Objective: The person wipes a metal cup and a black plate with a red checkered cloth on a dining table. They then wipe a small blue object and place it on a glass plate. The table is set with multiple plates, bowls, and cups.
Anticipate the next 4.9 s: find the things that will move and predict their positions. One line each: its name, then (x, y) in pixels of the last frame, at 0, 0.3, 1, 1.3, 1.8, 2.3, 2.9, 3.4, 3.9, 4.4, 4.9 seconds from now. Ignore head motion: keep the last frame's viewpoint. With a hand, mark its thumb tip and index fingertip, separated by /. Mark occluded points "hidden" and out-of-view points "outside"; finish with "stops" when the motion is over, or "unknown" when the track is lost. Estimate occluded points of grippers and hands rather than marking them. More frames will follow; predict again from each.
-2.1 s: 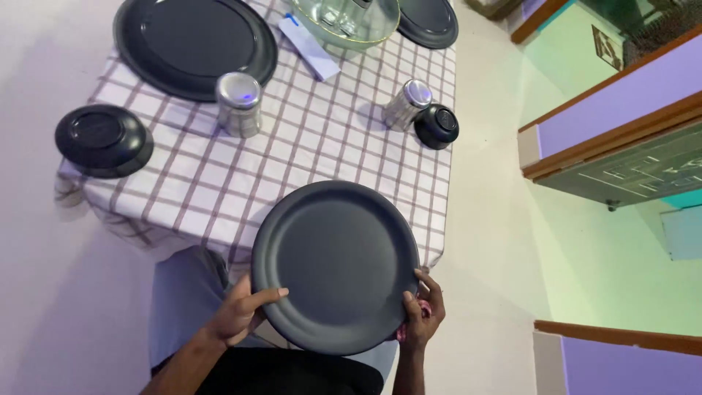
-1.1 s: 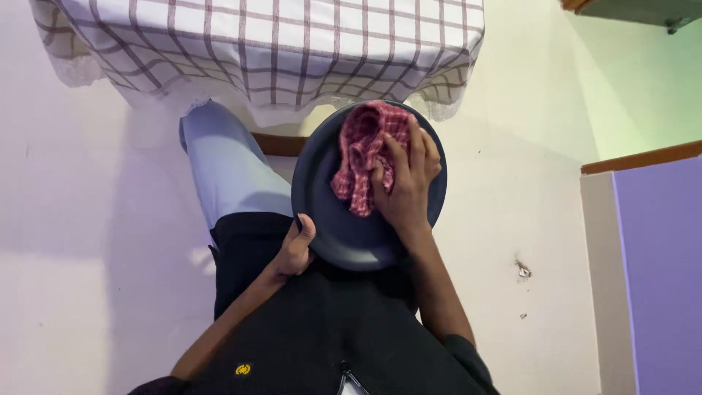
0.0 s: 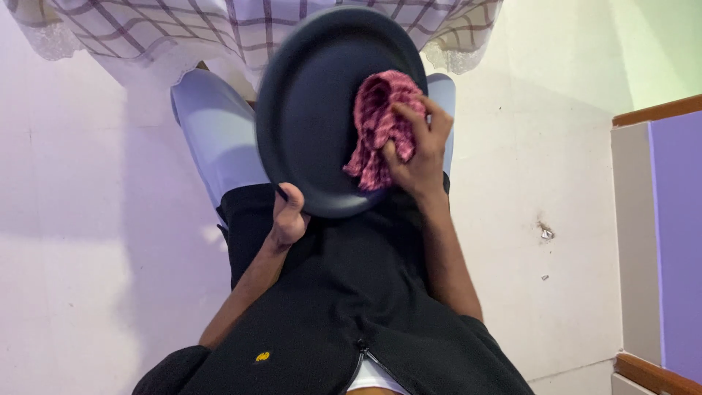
black plate: (341, 112) (376, 138) (373, 137) (368, 150) (372, 152) (376, 151) (381, 145) (379, 150) (410, 179) (380, 223) (374, 177)
red checkered cloth: (384, 128) (323, 121) (343, 174) (391, 126) (388, 126) (387, 204) (362, 114) (408, 153) (599, 208) (437, 224) (393, 143)
left hand: (290, 183)/(307, 181) (313, 180)/(324, 184) (310, 167)/(330, 173) (318, 174)/(327, 187) (344, 182)/(350, 175) (337, 181)/(343, 185) (347, 186)/(344, 166) (349, 187)/(345, 160) (342, 180)/(350, 169) (335, 149)/(357, 144) (335, 119)/(360, 123)
right hand: (389, 139)/(397, 104) (335, 145)/(336, 107) (354, 191)/(337, 167) (396, 140)/(398, 109) (394, 141)/(396, 102) (397, 214)/(389, 190) (369, 136)/(365, 100) (412, 171)/(417, 142) (592, 249)/(636, 227) (456, 236)/(445, 208) (393, 151)/(399, 122)

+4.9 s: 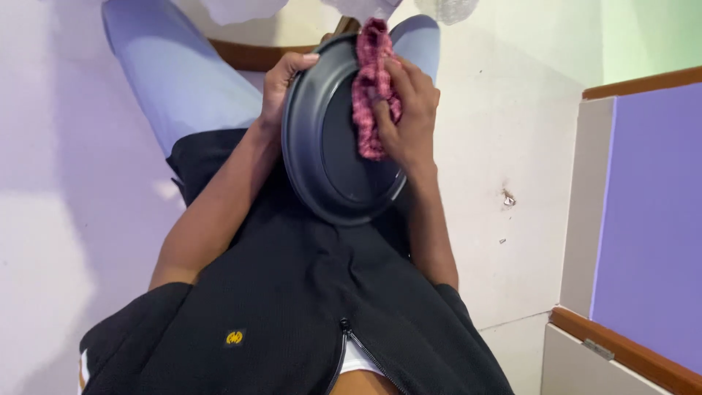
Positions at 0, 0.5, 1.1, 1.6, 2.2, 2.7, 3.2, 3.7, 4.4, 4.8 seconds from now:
black plate: (351, 129) (352, 107) (352, 102) (345, 107) (346, 113) (359, 113) (363, 106) stops
red checkered cloth: (375, 90) (356, 68) (321, 132) (393, 94) (328, 71) (374, 149) (344, 62) (391, 121) (398, 112) (322, 136)
left hand: (309, 56)/(338, 64) (292, 76)/(328, 67) (290, 64)/(319, 22) (292, 77)/(311, 27) (267, 58)/(323, 30) (317, 75)/(321, 29) (303, 65)/(304, 34) (308, 60)/(326, 51) (306, 60)/(326, 54) (288, 56)/(324, 61)
right hand: (375, 100)/(384, 65) (356, 80)/(359, 39) (315, 150)/(317, 108) (393, 99)/(403, 71) (321, 86)/(331, 42) (366, 167)/(380, 131) (336, 68)/(347, 29) (383, 131)/(403, 101) (389, 124)/(412, 95) (316, 158)/(312, 115)

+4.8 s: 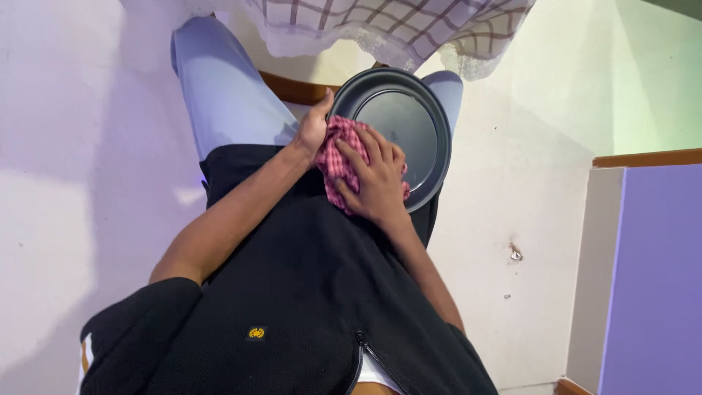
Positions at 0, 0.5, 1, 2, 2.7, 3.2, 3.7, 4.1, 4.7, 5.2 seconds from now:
black plate: (387, 140) (390, 144) (386, 147) (388, 149) (425, 132) (367, 165) (351, 148) (346, 149) (342, 151) (342, 144)
red checkered cloth: (347, 160) (370, 162) (392, 107) (387, 116) (525, 191) (429, 200) (374, 127) (355, 165) (327, 128) (339, 181)
left hand: (327, 90)/(358, 98) (336, 91)/(357, 101) (331, 94)/(352, 99) (334, 96)/(355, 99) (354, 113)/(370, 103) (291, 101)/(324, 68) (302, 93)/(329, 71) (300, 87)/(331, 59) (297, 96)/(330, 66) (308, 107)/(321, 85)
right hand: (339, 179)/(342, 140) (363, 176)/(374, 142) (380, 113)/(400, 82) (376, 124)/(393, 93) (548, 197)/(542, 171) (436, 204)/(436, 181) (368, 133)/(377, 105) (350, 180)/(351, 145) (325, 147)/(320, 112) (337, 201)/(340, 167)

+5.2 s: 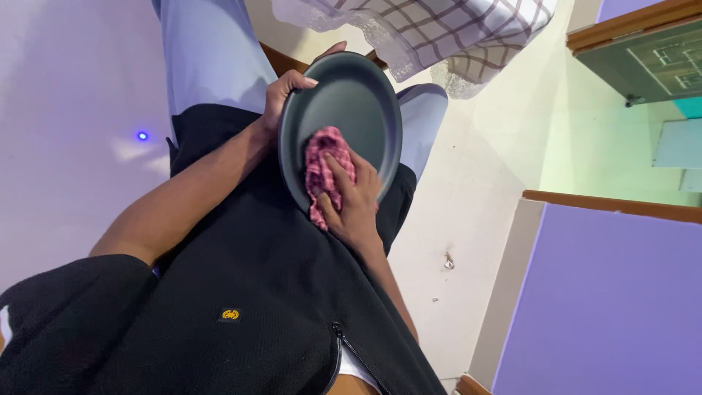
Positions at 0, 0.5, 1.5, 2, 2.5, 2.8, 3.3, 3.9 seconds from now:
black plate: (340, 136) (342, 137) (343, 134) (343, 130) (419, 145) (418, 172) (375, 159) (380, 161)
red checkered cloth: (328, 173) (354, 153) (368, 126) (333, 170) (420, 223) (445, 244) (440, 264) (375, 125)
left hand: (314, 90)/(332, 71) (309, 84)/(343, 50) (311, 77)/(341, 46) (306, 82)/(336, 69) (321, 146)/(381, 105) (372, 124)/(410, 105) (344, 103)/(376, 84) (357, 86)/(382, 97)
right hand: (322, 193)/(333, 159) (345, 161)/(364, 133) (357, 132)/(381, 109) (327, 188)/(334, 154) (428, 218)/(430, 193) (465, 227)/(465, 217) (450, 245)/(444, 229) (360, 135)/(375, 104)

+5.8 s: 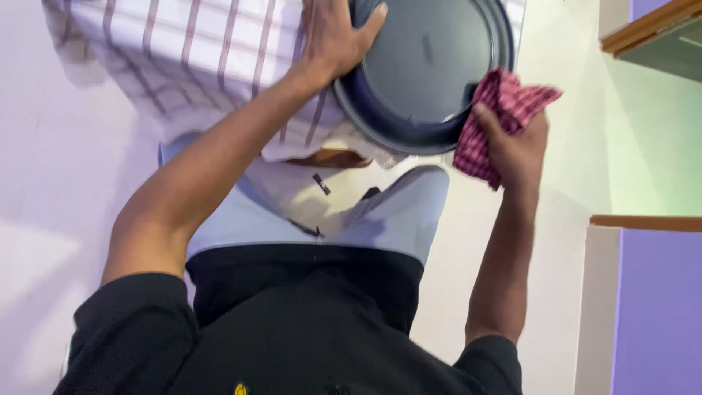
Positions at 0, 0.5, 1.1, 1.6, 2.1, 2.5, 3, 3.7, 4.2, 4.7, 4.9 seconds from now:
black plate: (422, 60) (442, 3) outside outside stops
red checkered cloth: (499, 123) (533, 16) outside outside outside outside outside outside outside outside outside
right hand: (479, 104)/(498, 98) (499, 9)/outside outside outside outside outside outside/(7, 105) outside outside outside outside

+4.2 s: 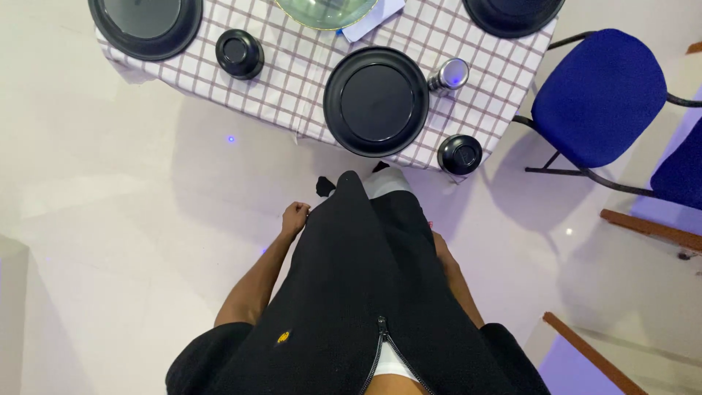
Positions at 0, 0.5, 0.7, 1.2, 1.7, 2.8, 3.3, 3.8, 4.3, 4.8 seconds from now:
red checkered cloth: (474, 154) (428, 137) (425, 122) (416, 130) (411, 131) (414, 124) (417, 128) (352, 70) (363, 76) (357, 66)
clear shaker with blue lid: outside outside outside outside outside (279, 20) (305, 59) (324, 67) (343, 76) (338, 39)
left hand: (308, 203)/(309, 205) (300, 159)/(299, 160) (305, 141)/(302, 144) (326, 60)/(325, 59) outside outside (287, 24)/(323, 29) (333, 43)/(348, 36) (345, 43)/(344, 6) (340, 24)/(348, 33)
right hand: (415, 227)/(418, 229) (422, 138)/(454, 124) (414, 133)/(442, 116) (396, 153)/(422, 135) (386, 143)/(416, 135) (388, 138)/(420, 129) (414, 131)/(426, 121) (363, 90)/(369, 71) (371, 64)/(352, 61) (355, 62)/(349, 54)

